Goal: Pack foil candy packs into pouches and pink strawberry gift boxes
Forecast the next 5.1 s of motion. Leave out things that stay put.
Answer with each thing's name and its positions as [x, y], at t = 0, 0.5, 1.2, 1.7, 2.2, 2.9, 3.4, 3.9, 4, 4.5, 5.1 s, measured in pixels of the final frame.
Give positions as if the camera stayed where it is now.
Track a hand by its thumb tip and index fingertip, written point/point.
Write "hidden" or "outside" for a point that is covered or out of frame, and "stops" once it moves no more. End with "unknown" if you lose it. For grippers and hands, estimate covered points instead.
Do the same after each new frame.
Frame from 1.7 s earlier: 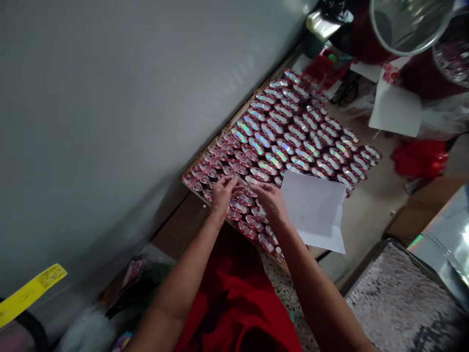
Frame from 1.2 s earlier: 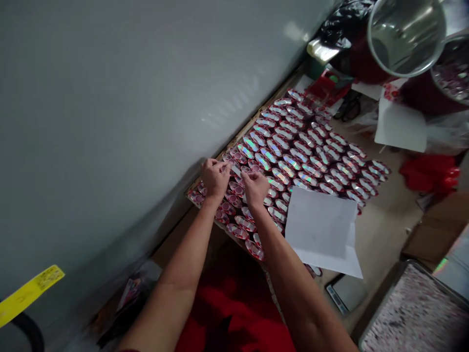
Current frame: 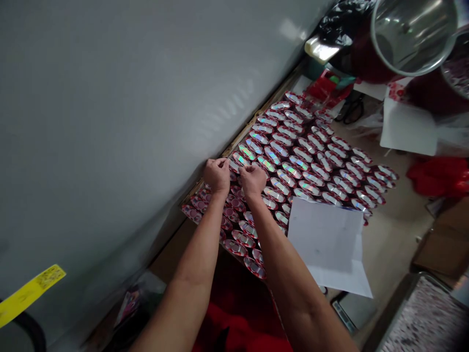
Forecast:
left hand: [227, 159]/[226, 160] [226, 161]/[221, 154] [238, 189]/[237, 189] [236, 186]/[237, 185] [232, 186]/[231, 186] [246, 186]/[237, 179] [239, 179]/[241, 185] [246, 183]/[242, 185] [246, 181]/[243, 183] [249, 170]/[248, 171] [247, 169]/[247, 171]
right hand: [242, 170]/[240, 173] [240, 169]/[245, 171] [254, 154]/[255, 166] [261, 152]/[249, 167] [250, 163]/[250, 170] [253, 184]/[265, 182] [258, 190]/[264, 183] [255, 197]/[260, 189] [256, 194]/[263, 188] [261, 182]/[269, 176] [261, 180]/[269, 175]

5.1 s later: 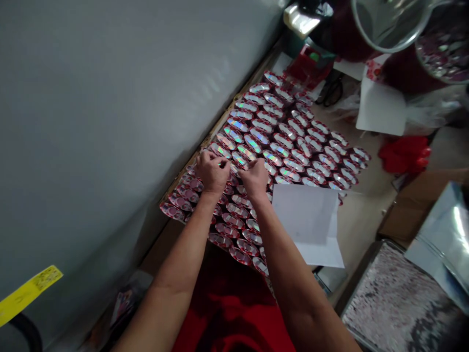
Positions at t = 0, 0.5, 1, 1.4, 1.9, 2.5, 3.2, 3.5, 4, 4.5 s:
folded white sheet with holographic foil side: [308, 223] [308, 223] [322, 212] [304, 210] [300, 230] [308, 229] [312, 217] stops
small holographic foil strip: hidden hidden hidden hidden hidden hidden [287, 209] [273, 216] [236, 194] [229, 179]
left hand: [226, 161]/[226, 163] [226, 149]/[215, 155] [295, 190]/[295, 193] [301, 157]/[294, 154] [305, 201]/[297, 198] [296, 198]/[295, 193] [265, 192]/[269, 202] [262, 208]/[253, 205] [227, 187]/[227, 186] [222, 172]/[222, 170]
right hand: [241, 171]/[249, 165] [241, 172]/[246, 166] [383, 202]/[383, 209] [353, 199]/[343, 200] [316, 222]/[310, 207] [301, 213]/[294, 201] [311, 214]/[303, 216] [281, 216]/[279, 218] [245, 196]/[244, 198] [236, 183]/[235, 185]

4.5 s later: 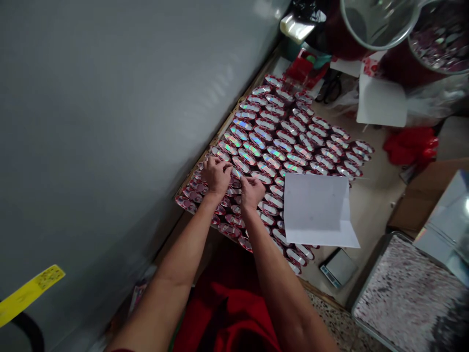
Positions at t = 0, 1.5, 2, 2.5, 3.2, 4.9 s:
small holographic foil strip: hidden hidden [248, 182] [242, 183] [214, 162] [216, 162]
left hand: [231, 167]/[230, 166] [228, 164]/[224, 160] [219, 174]/[220, 179] [236, 186]/[231, 187] [209, 157]/[210, 159] [205, 156]/[203, 152]
right hand: [243, 176]/[242, 179] [242, 176]/[245, 179] [252, 175]/[253, 179] [248, 172]/[250, 179] [222, 164]/[228, 162] [225, 169]/[226, 167]

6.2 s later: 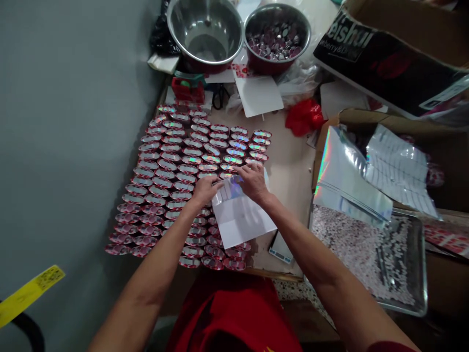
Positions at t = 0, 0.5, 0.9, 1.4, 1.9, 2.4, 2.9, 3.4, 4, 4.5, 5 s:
small holographic foil strip: hidden hidden hidden [212, 206] [203, 205] [169, 219] [150, 239] [159, 239] [175, 234] [134, 223] [131, 211]
left hand: [222, 183]/[223, 184] [220, 185]/[221, 186] [219, 181]/[221, 183] [199, 190]/[206, 194] [200, 209]/[200, 212] [161, 224]/[158, 227] [137, 245]/[133, 247] [154, 222]/[163, 229] [168, 231]/[172, 231] [122, 221]/[125, 221] [121, 208]/[125, 208]
right hand: [237, 178]/[232, 171] [233, 194]/[227, 190] [230, 199]/[230, 204] [217, 195]/[226, 198] [202, 207]/[213, 203] [197, 224]/[200, 208] [151, 244]/[164, 233] [151, 246]/[171, 242] [173, 241]/[189, 241] [137, 223]/[146, 230] [136, 210]/[143, 214]

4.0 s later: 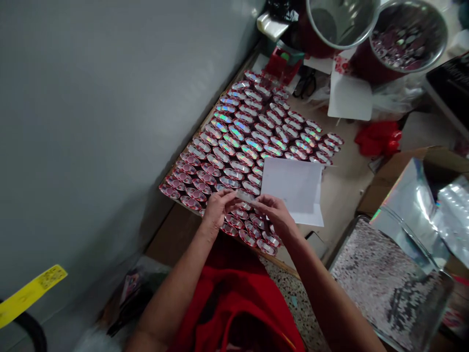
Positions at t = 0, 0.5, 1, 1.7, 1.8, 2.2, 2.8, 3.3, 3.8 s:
small holographic foil strip: [245, 198] [199, 174] [191, 161] [192, 161] [192, 160] [193, 161] hidden hidden hidden
small holographic foil strip: hidden hidden hidden hidden hidden hidden [208, 173] [193, 187] [201, 181]
left hand: [239, 192]/[236, 194] [189, 167]/[190, 169] [185, 156]/[186, 157] [185, 156]/[185, 156] [185, 156]/[182, 152] [184, 156]/[184, 155] [195, 187]/[194, 184] [187, 186]/[186, 189] [194, 180]/[191, 183]
right hand: [252, 203]/[257, 209] [204, 174]/[206, 184] [198, 162]/[200, 169] [198, 163]/[200, 169] [196, 163]/[202, 168] [199, 165]/[208, 164] [210, 149]/[208, 165] [199, 184]/[211, 180] [207, 180]/[217, 174]

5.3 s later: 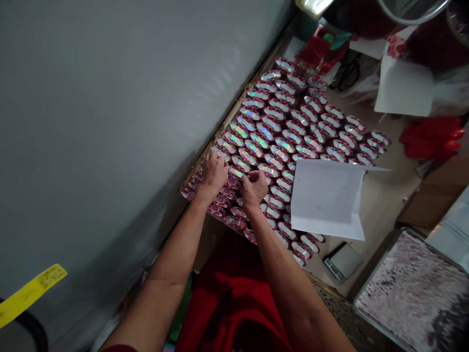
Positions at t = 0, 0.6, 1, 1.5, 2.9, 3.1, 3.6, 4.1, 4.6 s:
folded white sheet with holographic foil side: [328, 198] [328, 198] [328, 198] [333, 208] [324, 199] stops
small holographic foil strip: hidden hidden hidden hidden [343, 204] [361, 210] [291, 205] [220, 185] [209, 171]
left hand: [228, 166]/[227, 167] [225, 165]/[221, 158] [311, 158]/[314, 149] [332, 184]/[326, 175] [329, 169]/[336, 167] [326, 160]/[318, 159] [280, 192]/[271, 190] [211, 177]/[212, 176] [200, 165]/[203, 164]
right hand: [245, 177]/[249, 175] [249, 177]/[252, 168] [345, 176]/[330, 186] [343, 189]/[344, 192] [354, 205]/[348, 209] [365, 206]/[355, 210] [303, 209]/[299, 211] [227, 187]/[227, 192] [217, 173]/[218, 177]

